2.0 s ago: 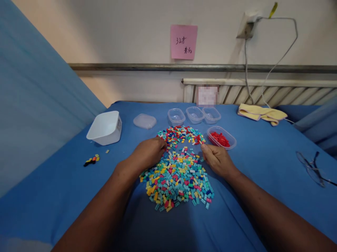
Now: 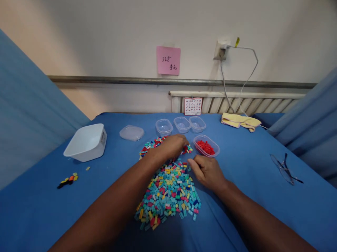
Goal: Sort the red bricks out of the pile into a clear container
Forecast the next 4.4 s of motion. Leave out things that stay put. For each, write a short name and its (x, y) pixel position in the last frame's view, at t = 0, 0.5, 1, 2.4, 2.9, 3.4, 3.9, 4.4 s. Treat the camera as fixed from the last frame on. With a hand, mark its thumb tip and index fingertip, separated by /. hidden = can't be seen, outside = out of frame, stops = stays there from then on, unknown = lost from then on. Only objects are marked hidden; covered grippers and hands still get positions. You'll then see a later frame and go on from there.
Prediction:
left hand: (182, 148)/(185, 149) (174, 151)/(181, 151) unknown
right hand: (188, 162)/(193, 171) (186, 166)/(184, 166) (190, 164)/(190, 166) (186, 170)/(183, 170) stops

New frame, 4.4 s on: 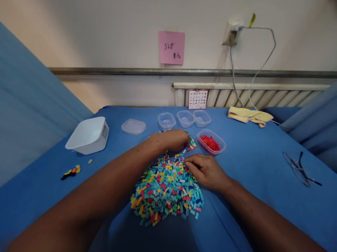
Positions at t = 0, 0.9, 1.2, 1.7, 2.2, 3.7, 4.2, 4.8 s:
small pile of mixed-color bricks: (160, 138) (160, 138) (160, 138) (160, 138) (160, 138) (166, 144) (165, 145) (162, 147)
left hand: (182, 146)/(185, 148) (191, 144)/(193, 143) (189, 149)/(190, 150) (206, 135)/(210, 133) (184, 144)/(185, 145) (158, 151)/(161, 151) (159, 156)/(158, 159) (155, 153)/(158, 152)
right hand: (187, 165)/(184, 166) (187, 164)/(184, 166) (188, 165)/(184, 167) (187, 164)/(184, 166) (188, 164)/(184, 166) (185, 162)/(183, 153) (184, 171)/(178, 165) (176, 152)/(173, 149)

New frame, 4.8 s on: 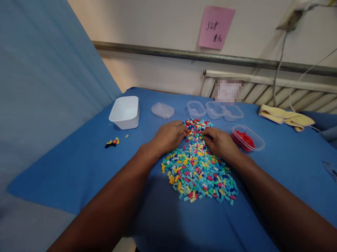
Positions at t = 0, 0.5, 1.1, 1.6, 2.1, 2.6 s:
left hand: (186, 134)/(187, 134) (180, 136)/(181, 137) (178, 141)/(187, 141) (178, 141)/(179, 141) (177, 142)/(181, 144) (168, 133)/(172, 132)
right hand: (205, 137)/(200, 134) (212, 143)/(209, 139) (209, 140)/(204, 135) (216, 139)/(213, 137) (215, 142)/(212, 140) (215, 143)/(212, 141)

